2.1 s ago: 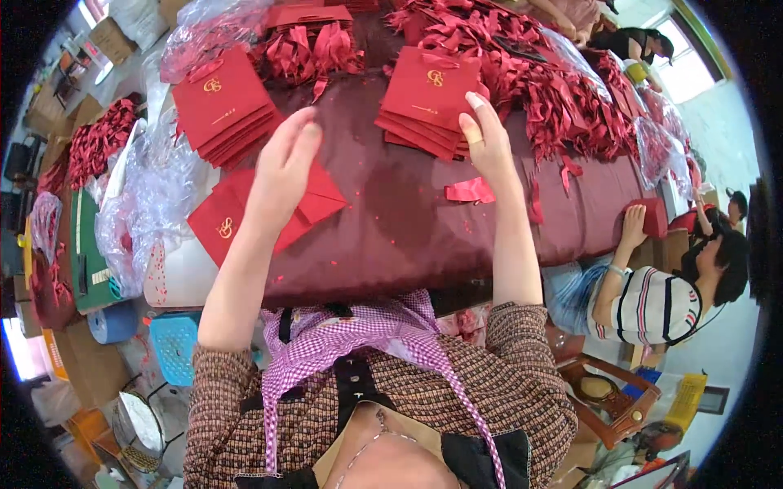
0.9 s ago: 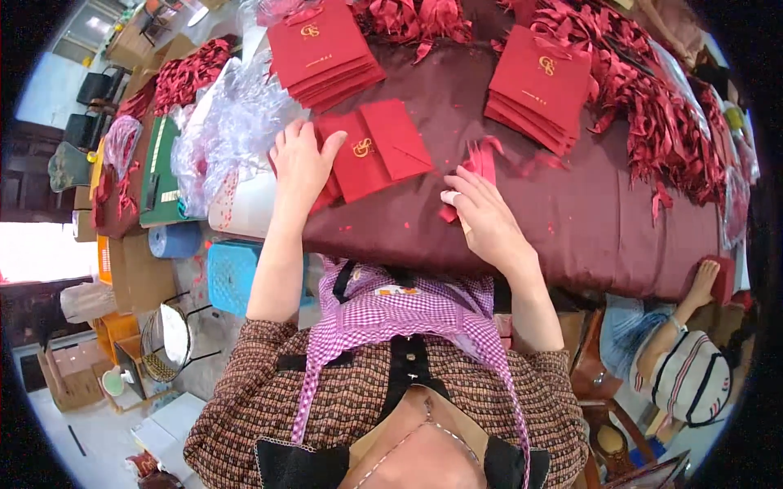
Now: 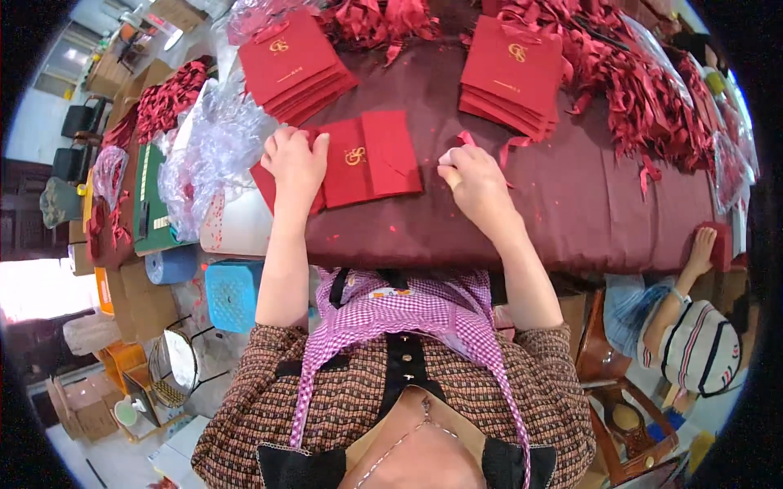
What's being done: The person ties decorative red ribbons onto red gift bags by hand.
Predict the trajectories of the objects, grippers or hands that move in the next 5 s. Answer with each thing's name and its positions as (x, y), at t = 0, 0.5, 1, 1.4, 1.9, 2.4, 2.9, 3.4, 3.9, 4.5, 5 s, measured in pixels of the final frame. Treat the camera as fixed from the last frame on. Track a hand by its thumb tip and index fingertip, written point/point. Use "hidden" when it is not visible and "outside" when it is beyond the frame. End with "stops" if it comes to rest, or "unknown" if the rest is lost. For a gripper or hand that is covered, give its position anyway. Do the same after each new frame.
red gift bag with gold logo: (365, 156) (369, 157) (369, 158) (369, 156) (369, 163) (367, 180) (384, 189) (414, 198) (402, 202) (412, 215) (402, 192)
red satin ribbon: (465, 142) hidden hidden hidden (407, 142) (362, 149) (395, 178) (427, 208) (430, 214) (428, 195) (396, 140)
left hand: (323, 139)/(307, 139) (342, 141)/(323, 134) (329, 144)/(323, 137) (322, 142)/(322, 132) (336, 145)/(337, 132) (348, 159)/(346, 142) (358, 158)/(359, 135) (394, 170)/(401, 145) (393, 164)/(404, 147) (397, 171)/(402, 164) (340, 150)/(337, 139)
right hand: (442, 169)/(447, 163) (411, 172)/(415, 165) (410, 173)/(415, 164) (410, 173)/(414, 164) (411, 153)/(412, 145) (370, 155)/(380, 155) (387, 154)/(394, 150) (418, 155)/(424, 154) (419, 167)/(424, 162) (430, 161)/(412, 152) (443, 146)/(437, 139)

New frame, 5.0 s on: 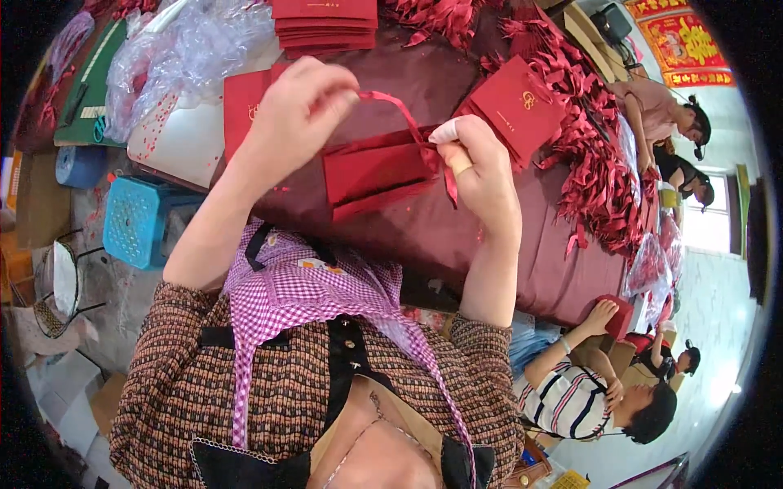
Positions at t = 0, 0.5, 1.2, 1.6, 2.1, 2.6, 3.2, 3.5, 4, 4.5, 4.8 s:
red gift bag with gold logo: (382, 171) (369, 164) (363, 152) (361, 155) (358, 167) (360, 162) (370, 143) (374, 147) (380, 142) (388, 139) (391, 140)
red satin ribbon: (410, 122) (392, 122) (397, 113) (376, 105) (379, 116) (385, 119) (413, 109) (394, 122) (393, 117) (396, 116) (382, 110)
left hand: (345, 103)/(348, 91) (346, 135)/(342, 126) (328, 120)/(319, 117) (324, 127)/(314, 122) (326, 142)/(320, 133) (327, 135)/(318, 129) (330, 127)/(324, 125) (329, 144)/(339, 132) (335, 153)/(344, 137) (337, 153)/(347, 139) (340, 152)/(349, 143)
right hand: (442, 147)/(441, 139) (423, 145)/(424, 112) (536, 180)/(527, 155) (462, 145)/(458, 127) (377, 135)/(384, 121) (414, 136)/(417, 121) (493, 174)/(493, 155) (410, 184)/(405, 174) (361, 167)/(367, 159) (359, 165)/(370, 166) (366, 156)/(371, 161)

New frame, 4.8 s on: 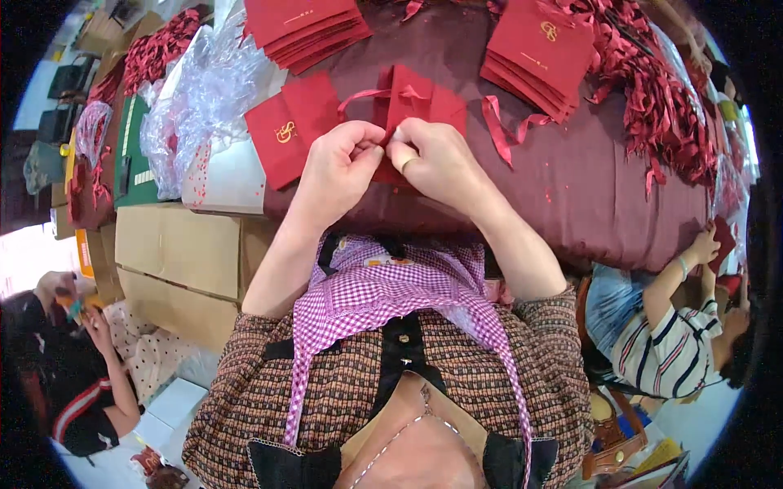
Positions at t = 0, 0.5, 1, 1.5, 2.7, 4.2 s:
red gift bag with gold logo: (418, 120) (412, 121) (417, 130) (416, 201) (404, 199) (414, 170)
red satin ribbon: (398, 94) (410, 88) (404, 102) (384, 202) hidden hidden
left hand: (372, 148)/(379, 136) (363, 152)/(375, 137) (352, 159)/(360, 156) (363, 161)/(380, 156) (369, 150)/(372, 128) (388, 140)/(389, 124)
right hand: (398, 144)/(405, 148) (396, 155)/(406, 156) (394, 181)/(406, 170) (394, 181)/(401, 176) (418, 138)/(413, 131) (431, 142)/(431, 130)

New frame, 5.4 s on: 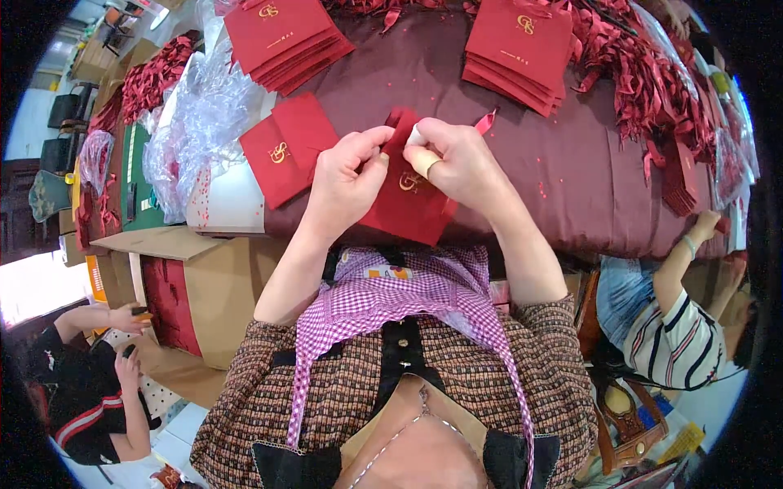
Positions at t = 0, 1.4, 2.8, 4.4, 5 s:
red gift bag with gold logo: (410, 186) (409, 181) (422, 187) (447, 210) (409, 179)
red satin ribbon: hidden hidden hidden (406, 146) (353, 126)
red satin ribbon: (480, 126) (483, 132) (487, 132) (424, 150) (418, 129)
left hand: (381, 158)/(386, 133) (385, 159)/(387, 138) (393, 158)/(400, 143) (332, 136)/(335, 123) (361, 168)/(354, 166)
right hand: (413, 148)/(422, 150) (415, 149)/(428, 149) (419, 154)/(425, 153) (457, 151)/(446, 151) (631, 136)/(636, 130)

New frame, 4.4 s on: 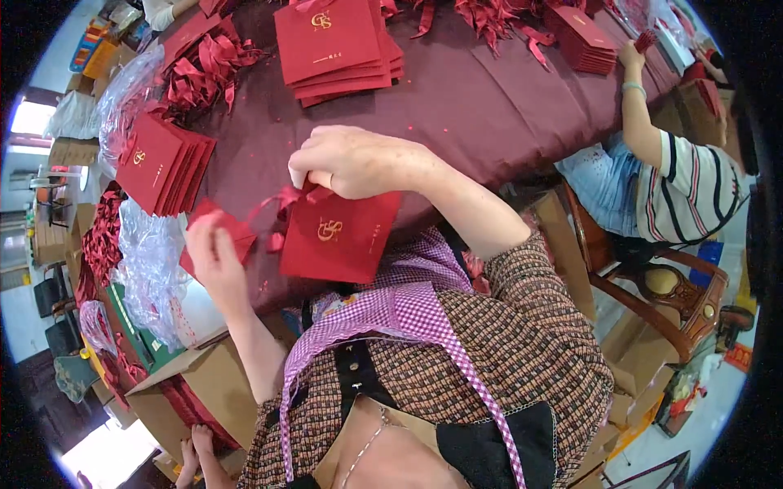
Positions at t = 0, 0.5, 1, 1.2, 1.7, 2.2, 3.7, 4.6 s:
red gift bag with gold logo: (339, 232) (311, 220) (307, 216) (306, 214) (317, 223) (314, 220) (308, 222) (306, 211)
red satin ribbon: (272, 205) (241, 208) (240, 211) (238, 207) (245, 215) (245, 209) (244, 219) (242, 212)
red satin ribbon: (294, 196) (295, 175) (289, 167) (288, 166) (296, 175) (296, 170) (295, 178) (286, 181)
red satin ribbon: (537, 42) (537, 42) (533, 61) (521, 85) (428, 95) stops
red satin ribbon: hidden hidden hidden hidden hidden (451, 49) (448, 92) (448, 92)
left hand: (228, 229)/(224, 217) (266, 237)/(262, 238) (263, 231)/(259, 231) (262, 228)/(258, 225) (273, 237)/(266, 235) (271, 232)/(263, 229) (267, 237)/(264, 233) (268, 234)/(267, 222)
right hand: (315, 180)/(307, 186) (494, 38)/(494, 28) (538, 77)/(542, 77) (513, 106)/(515, 100) (433, 37)/(424, 27) (465, 92)/(463, 89) (324, 150)/(317, 146) (318, 221)/(313, 213)

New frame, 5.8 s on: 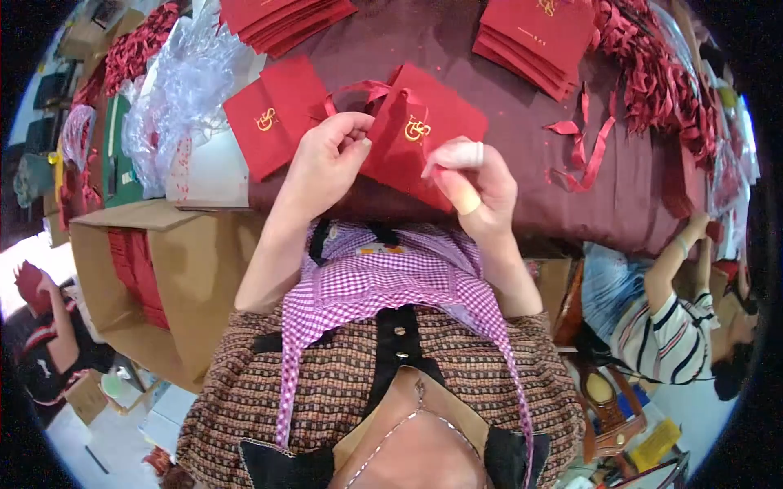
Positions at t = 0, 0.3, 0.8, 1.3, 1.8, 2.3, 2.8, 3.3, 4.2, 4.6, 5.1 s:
red gift bag with gold logo: (422, 134) (422, 123) (423, 116) (421, 117) (425, 117) (422, 124) (425, 122) (430, 117) (423, 160) (430, 206) (446, 192)
red satin ribbon: (352, 89) (351, 85) (349, 87) (349, 88) (348, 88) (349, 91) (349, 89) (359, 88) (360, 114) (391, 115) (419, 124)
red satin ribbon: (420, 116) (420, 104) (416, 100) (414, 98) (413, 101) (411, 103) (412, 103) (420, 98) (434, 160) (429, 188) (418, 146)
left hand: (365, 143)/(369, 124) (372, 137)/(375, 117) (373, 142)/(378, 120) (376, 142)/(379, 122) (372, 146)/(376, 130) (376, 147)/(380, 127) (378, 147)/(381, 126) (377, 144)/(384, 124) (407, 172)/(412, 166) (401, 180)/(405, 173) (325, 109)/(339, 105)
right hand: (433, 185)/(437, 163) (422, 161)/(426, 152) (402, 153)/(409, 146) (398, 147)/(407, 145) (406, 144)/(412, 143) (412, 142)/(417, 141) (401, 152)/(408, 149) (406, 159)/(410, 150) (442, 158)/(437, 121) (427, 178)/(422, 165) (448, 161)/(454, 155)

